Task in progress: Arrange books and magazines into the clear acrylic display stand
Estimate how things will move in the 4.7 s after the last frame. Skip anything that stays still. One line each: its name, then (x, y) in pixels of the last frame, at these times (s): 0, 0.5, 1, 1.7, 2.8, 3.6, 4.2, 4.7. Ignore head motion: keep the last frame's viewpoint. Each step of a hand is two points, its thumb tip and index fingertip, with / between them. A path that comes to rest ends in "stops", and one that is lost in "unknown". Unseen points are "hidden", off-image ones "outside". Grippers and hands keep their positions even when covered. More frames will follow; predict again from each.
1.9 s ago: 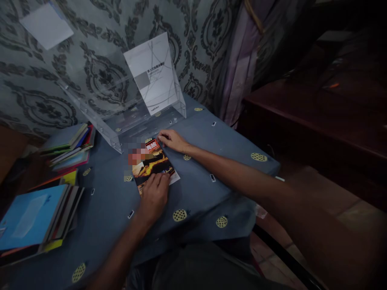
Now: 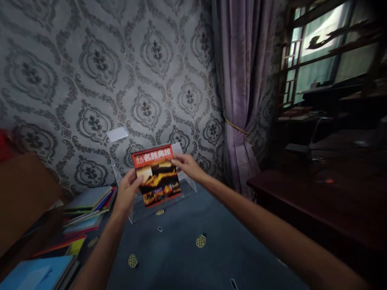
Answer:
red and black book with Chinese title: (158, 176) (166, 154) (171, 164) stops
left hand: (145, 176)/(143, 168) (157, 159)/(156, 156) (160, 167)/(160, 166) (160, 168)/(160, 167) (158, 169)/(158, 170) stops
right hand: (169, 162)/(169, 164) (177, 147)/(174, 146) unknown

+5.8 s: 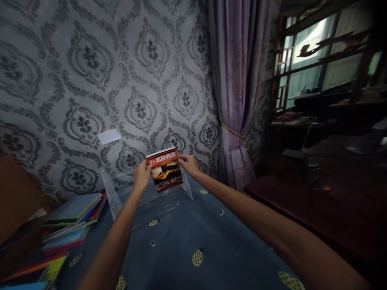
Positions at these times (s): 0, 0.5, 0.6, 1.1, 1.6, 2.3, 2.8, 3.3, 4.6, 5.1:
light blue book with girl on cover: (27, 286) (27, 286) (27, 286) (27, 286) (27, 286) (27, 286) (27, 286) (27, 286) outside outside
left hand: (151, 164)/(152, 166) (151, 164)/(152, 164) (152, 165)/(152, 163) (151, 167)/(149, 163) (146, 194)/(143, 186) (153, 171)/(154, 172) unknown
right hand: (179, 160)/(174, 159) (179, 160)/(174, 159) (179, 160)/(174, 158) (180, 162)/(178, 160) (177, 170)/(182, 167) (175, 161)/(176, 158) (176, 166)/(180, 165) (173, 171)/(175, 172) (168, 228)/(169, 226) (168, 228)/(170, 226)

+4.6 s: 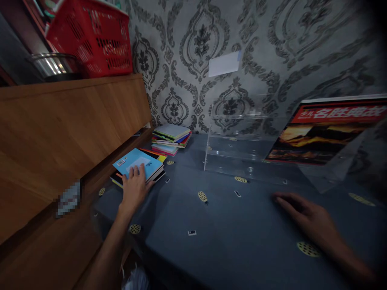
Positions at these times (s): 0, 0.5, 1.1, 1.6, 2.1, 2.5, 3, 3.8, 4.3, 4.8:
light blue book with girl on cover: (138, 164) (140, 167) (157, 180) (168, 188) (206, 197) (224, 204) (225, 211) (221, 210) (225, 199) (252, 184)
left hand: (150, 179)/(143, 164) (144, 185)/(145, 174) (160, 205)/(169, 190) (191, 218)/(182, 190) (197, 221)/(195, 194) (209, 208)/(222, 199) (221, 239)/(226, 207) (220, 233)/(226, 206) (225, 215)/(221, 207) (229, 159)/(220, 174)
right hand: (276, 199)/(272, 197) (277, 199)/(274, 198) (211, 201)/(206, 200) (185, 194)/(185, 193) (225, 203)/(221, 200) (249, 210)/(248, 213) (207, 193)/(200, 188) (227, 198)/(219, 187) (256, 201)/(235, 202) (273, 203)/(255, 191)

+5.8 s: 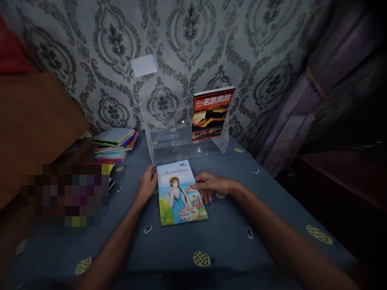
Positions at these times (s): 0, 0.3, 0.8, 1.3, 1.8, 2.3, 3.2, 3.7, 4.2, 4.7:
left hand: (157, 173)/(158, 167) (159, 176)/(161, 170) (160, 176)/(163, 170) (160, 176)/(162, 171) (159, 174)/(163, 169) (175, 174)/(185, 169) (184, 210)/(206, 214) (181, 204)/(188, 193) unknown
right hand: (190, 187)/(195, 192) (188, 174)/(194, 179) (180, 173)/(172, 170) (190, 170)/(183, 167) (191, 168)/(185, 166) (192, 165)/(186, 164) (191, 165)/(185, 164) (191, 167)/(185, 165) (188, 174)/(184, 165) (188, 174)/(184, 166)

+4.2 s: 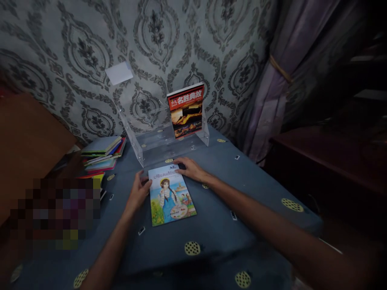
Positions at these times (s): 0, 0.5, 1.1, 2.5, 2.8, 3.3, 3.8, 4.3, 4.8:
light blue book with girl on cover: (171, 194) (171, 195) (162, 166) (172, 189) stops
right hand: (176, 171)/(171, 163) (176, 171)/(172, 164) (181, 150)/(175, 149) (170, 185)/(170, 183) (177, 183)/(177, 182) (195, 177)/(196, 179) (194, 179)/(190, 174) (187, 194)/(184, 179) (197, 219)/(187, 190)

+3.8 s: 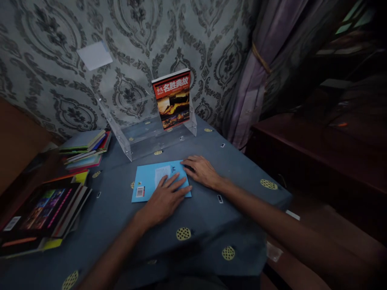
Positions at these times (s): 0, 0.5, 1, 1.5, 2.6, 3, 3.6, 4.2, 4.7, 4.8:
light blue book with girl on cover: (161, 180) (161, 180) (161, 180) (158, 170) (144, 164) (144, 164) (144, 164) (148, 159) (162, 102) (163, 92)
left hand: (183, 196)/(192, 187) (162, 201)/(160, 179) (159, 199)/(163, 185) (150, 182)/(152, 183) (126, 168)/(133, 170) (131, 172)/(134, 172) (131, 173)/(134, 174) (136, 169)/(138, 170) (147, 115)/(147, 125) (146, 104)/(147, 115)
right hand: (184, 168)/(180, 164) (178, 183)/(174, 170) (188, 206)/(177, 180) unknown

